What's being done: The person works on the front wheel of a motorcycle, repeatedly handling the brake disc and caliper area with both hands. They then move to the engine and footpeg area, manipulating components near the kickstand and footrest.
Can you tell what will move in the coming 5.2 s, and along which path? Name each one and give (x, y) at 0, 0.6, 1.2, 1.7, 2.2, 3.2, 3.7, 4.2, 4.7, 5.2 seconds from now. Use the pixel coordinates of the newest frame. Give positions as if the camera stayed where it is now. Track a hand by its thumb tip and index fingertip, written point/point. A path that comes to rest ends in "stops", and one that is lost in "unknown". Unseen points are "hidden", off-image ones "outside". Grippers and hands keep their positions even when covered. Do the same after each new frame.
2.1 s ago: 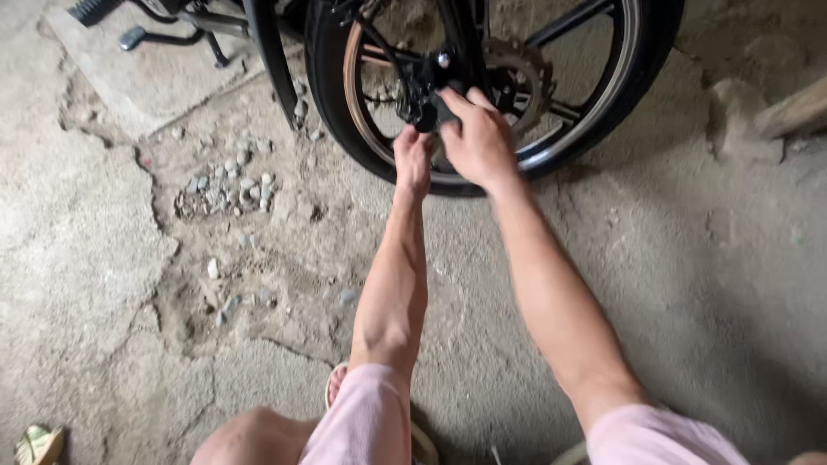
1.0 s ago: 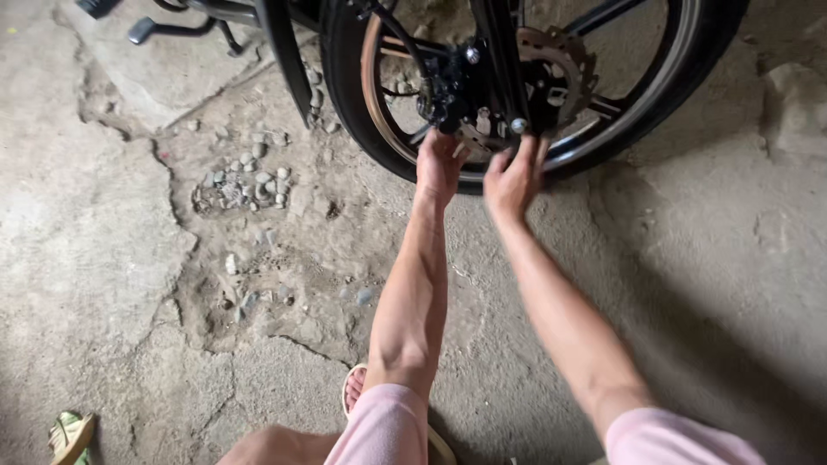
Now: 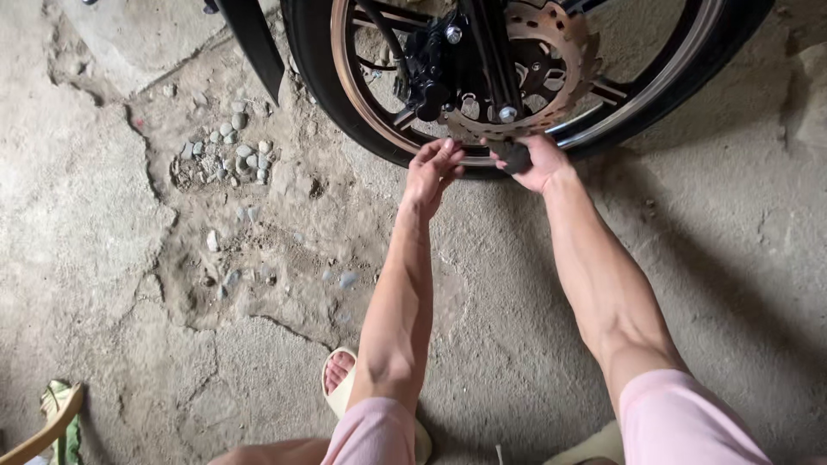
dark gray sponge: (512, 154) (463, 162) hidden hidden (585, 192) (545, 163) (526, 149) (636, 130) (516, 175) (505, 184)
left hand: (445, 152)/(453, 153) (422, 151)/(428, 144) (420, 95)/(427, 101) (465, 131)/(479, 131) (547, 174)/(561, 167) (500, 157)/(513, 155) (492, 159)/(504, 156) (467, 155)/(480, 154) (472, 149)/(482, 145) (489, 157)/(499, 155)
right hand: (509, 146)/(493, 143) (501, 141)/(480, 146) (522, 117)/(483, 111) (572, 100)/(527, 97) (577, 151)/(571, 163) (563, 86)/(550, 72) (536, 140)/(528, 123) (657, 140)/(635, 121) (529, 201)/(526, 169) (513, 192)/(510, 165)

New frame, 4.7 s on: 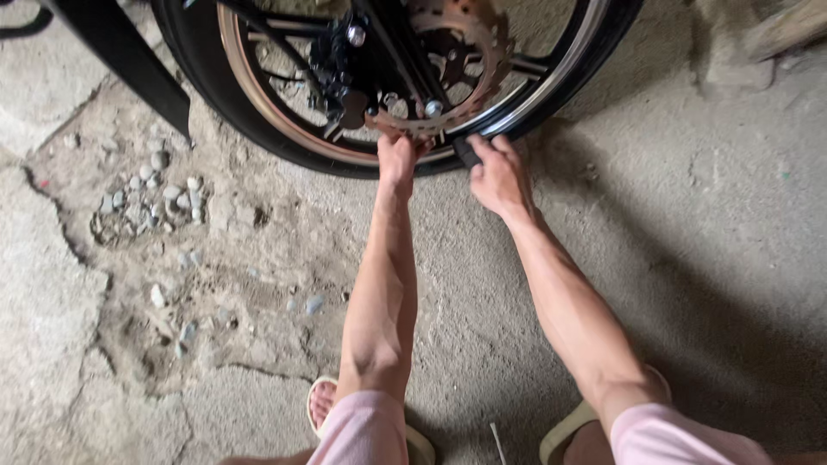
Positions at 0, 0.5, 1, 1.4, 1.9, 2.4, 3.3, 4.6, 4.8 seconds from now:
dark gray sponge: (467, 151) (457, 161) (565, 83) (517, 100) (573, 77) (461, 135) (448, 124) (444, 134) (444, 133)
left hand: (414, 130)/(424, 123) (434, 136)/(444, 131) (403, 147)/(411, 144) (395, 148)/(400, 147) (390, 154)/(396, 150) (385, 149)/(391, 146) (421, 147)/(424, 137) (428, 142)/(411, 133) (426, 153)/(409, 140)
right hand: (485, 176)/(476, 142) (468, 167)/(458, 139) (553, 92)/(583, 62) (507, 133)/(531, 96) (557, 107)/(588, 67) (473, 133)/(481, 127) (467, 104)/(461, 104) (476, 135)/(487, 105) (473, 145)/(483, 118)

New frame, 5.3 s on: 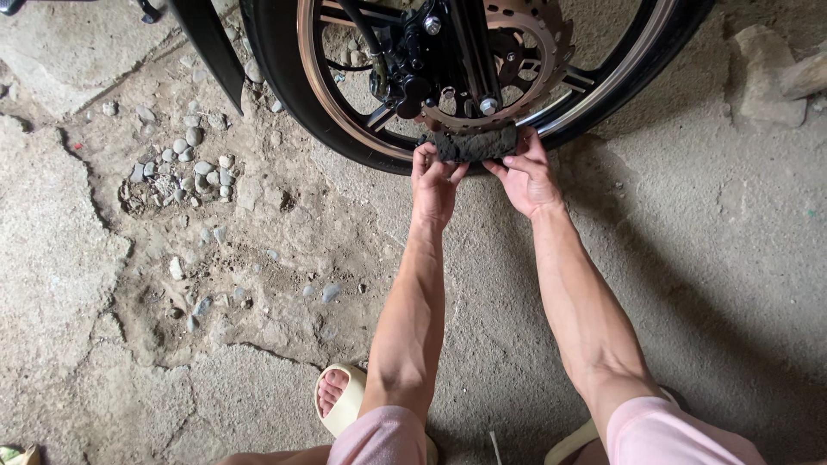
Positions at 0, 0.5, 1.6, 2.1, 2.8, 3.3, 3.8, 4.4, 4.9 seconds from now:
dark gray sponge: (472, 143) (474, 149) hidden (481, 132) hidden hidden (403, 159) (589, 128) (422, 161)
left hand: (449, 164)/(435, 148) (449, 171)/(434, 151) (459, 111)/(459, 110) (471, 142)/(463, 135) (468, 152)/(476, 148) (404, 137)/(410, 131) (357, 155)/(365, 149) (372, 169)/(381, 165) (391, 165)/(400, 162)
right hand: (505, 160)/(513, 126) (500, 167)/(509, 134) (494, 95)/(491, 82) (496, 126)/(502, 112) (518, 125)/(528, 107) (484, 134)/(492, 120) (406, 139)/(410, 131) (594, 128)/(612, 129) (424, 169)/(440, 153)

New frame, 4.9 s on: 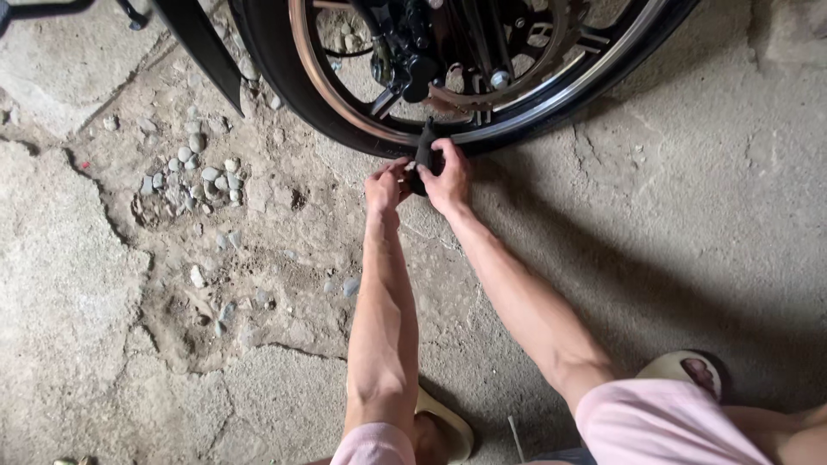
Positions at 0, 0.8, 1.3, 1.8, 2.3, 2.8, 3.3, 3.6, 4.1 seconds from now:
dark gray sponge: (426, 158) (452, 145) (334, 135) (315, 156) (425, 147) (383, 149) (437, 116) (398, 130) (525, 84)
left hand: (396, 166)/(404, 162) (269, 145)/(289, 132) (299, 169)/(304, 158) (299, 169)/(305, 165) (325, 162)/(329, 161) (297, 161)/(299, 154) (295, 167)/(297, 153) (324, 156)/(333, 144) (396, 106)/(397, 87)
right hand: (429, 165)/(443, 147) (477, 154)/(466, 142) (336, 141)/(345, 119) (339, 163)/(327, 161) (428, 143)/(439, 126) (396, 131)/(397, 133) (446, 98)/(445, 86) (407, 128)/(396, 111) (521, 109)/(548, 74)

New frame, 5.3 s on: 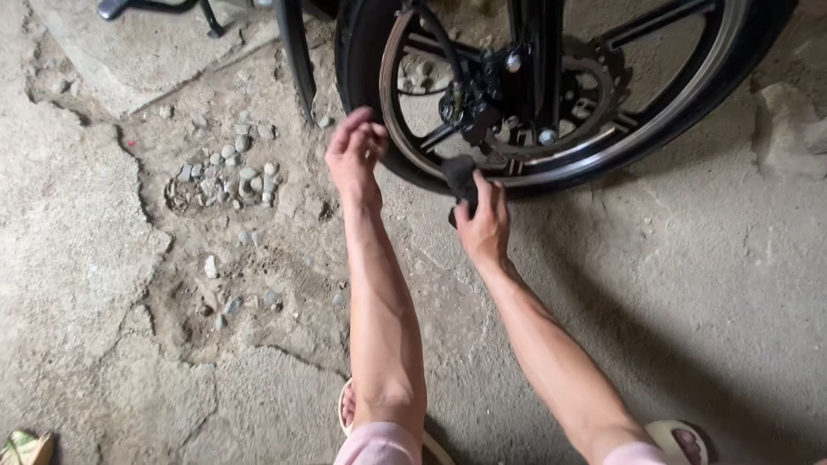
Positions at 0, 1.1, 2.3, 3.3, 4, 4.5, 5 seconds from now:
dark gray sponge: (461, 185) hidden (646, 89) (599, 110) (565, 189) (657, 71) (485, 132)
left hand: (362, 124)/(366, 108) (336, 138)/(336, 129) (497, 152)/(499, 142) (472, 128)/(477, 125) (517, 156)/(511, 166) (442, 134)/(466, 119) (447, 128)/(467, 123)
right hand: (465, 198)/(480, 169) (334, 47)/(337, 24) (638, 119)/(662, 96) (572, 125)/(601, 96) (573, 184)/(571, 168) (641, 101)/(681, 71) (513, 126)/(549, 108)

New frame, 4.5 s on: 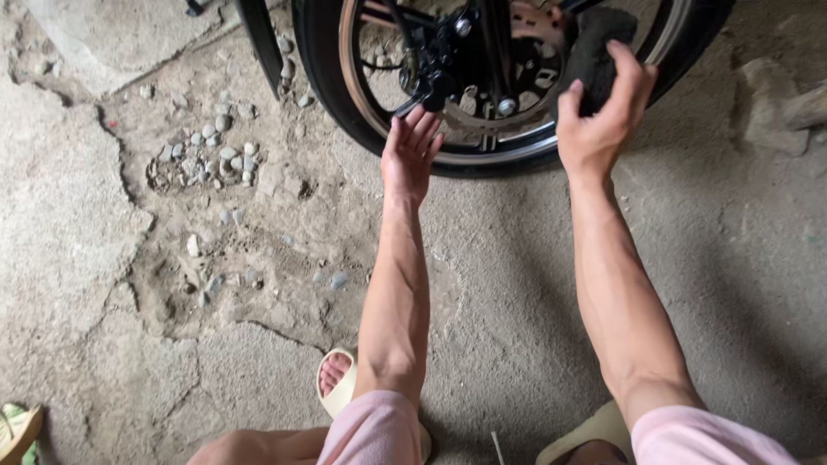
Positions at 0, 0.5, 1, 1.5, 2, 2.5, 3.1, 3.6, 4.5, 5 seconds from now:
dark gray sponge: (596, 57) (438, 119) (432, 137) (645, 106) hidden hidden hidden (465, 121) (531, 141) (567, 152)
left hand: (394, 119)/(420, 105) (401, 114)/(423, 110) (413, 110)/(430, 109) (461, 139)/(460, 135) (473, 132)/(467, 131) (467, 148)/(468, 152) (451, 163)/(457, 161) (412, 153)/(418, 139) (411, 129)/(407, 131) (402, 177)/(415, 185)
right hand: (583, 88)/(617, 56) (463, 112)/(502, 95) (441, 137)/(461, 116) (638, 122)/(661, 95) (627, 65)/(605, 60) outside (439, 160)/(435, 126) (508, 128)/(497, 106) (551, 129)/(546, 113) (572, 169)/(581, 150)

